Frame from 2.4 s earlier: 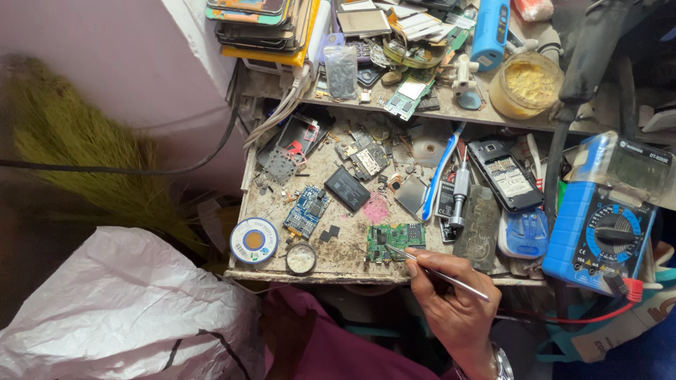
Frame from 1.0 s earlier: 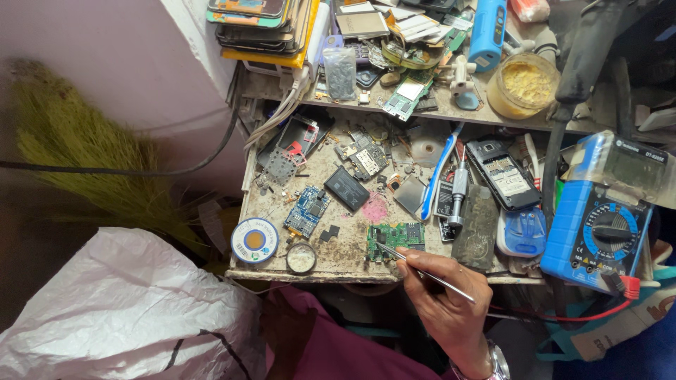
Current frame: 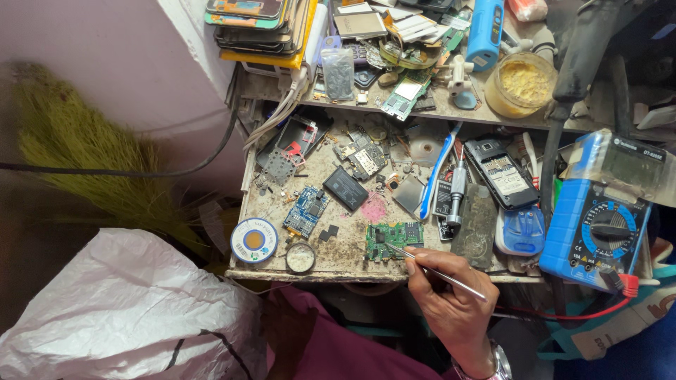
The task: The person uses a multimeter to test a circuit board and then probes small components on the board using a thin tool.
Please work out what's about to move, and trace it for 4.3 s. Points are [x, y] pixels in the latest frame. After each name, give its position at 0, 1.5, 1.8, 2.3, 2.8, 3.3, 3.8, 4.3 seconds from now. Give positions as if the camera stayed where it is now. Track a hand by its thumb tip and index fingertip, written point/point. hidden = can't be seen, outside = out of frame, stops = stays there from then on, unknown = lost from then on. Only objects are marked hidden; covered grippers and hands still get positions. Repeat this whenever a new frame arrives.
left hand: [314, 310]/[275, 293] [313, 310]/[275, 291] [314, 309]/[274, 291] [312, 306]/[274, 288] [358, 297]/[354, 288] [362, 254]/[360, 247] stops

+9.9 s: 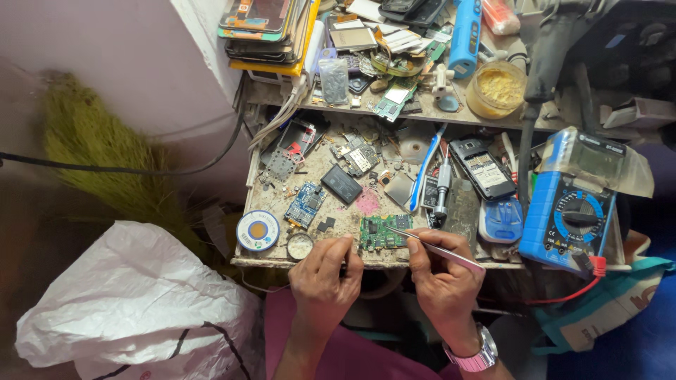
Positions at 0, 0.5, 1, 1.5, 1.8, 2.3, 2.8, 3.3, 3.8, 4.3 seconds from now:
metal tweezers: [435, 248] [445, 259] [316, 241] [331, 239] [335, 243] [338, 244] [339, 244] [338, 244] stops
left hand: [351, 245]/[349, 237] [364, 267]/[357, 253] [348, 248]/[350, 238] [353, 235]/[344, 227] [357, 239]/[348, 231] [360, 238]/[350, 233] [361, 239]/[351, 234] [358, 239]/[350, 234] stops
right hand: [412, 242]/[421, 234] [414, 258]/[423, 242] [414, 280]/[423, 252] [416, 271]/[426, 258] stops

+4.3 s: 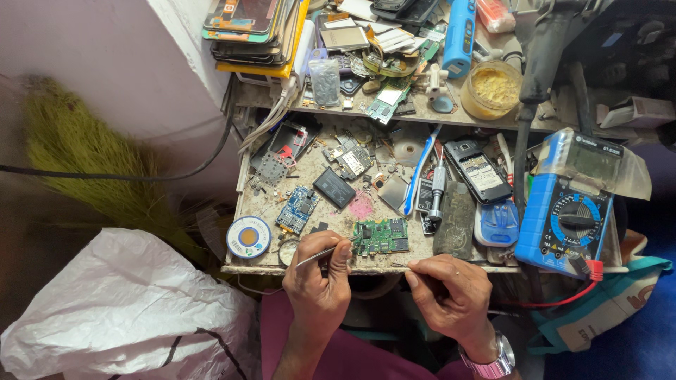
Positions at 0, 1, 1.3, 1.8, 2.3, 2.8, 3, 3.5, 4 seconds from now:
metal tweezers: [325, 252] [324, 253] [321, 259] [319, 334] [323, 261] [330, 259] stops
left hand: [347, 244]/[338, 242] [344, 245]/[335, 241] [343, 252]/[334, 246] [340, 324]/[325, 316] [352, 253]/[342, 248] stops

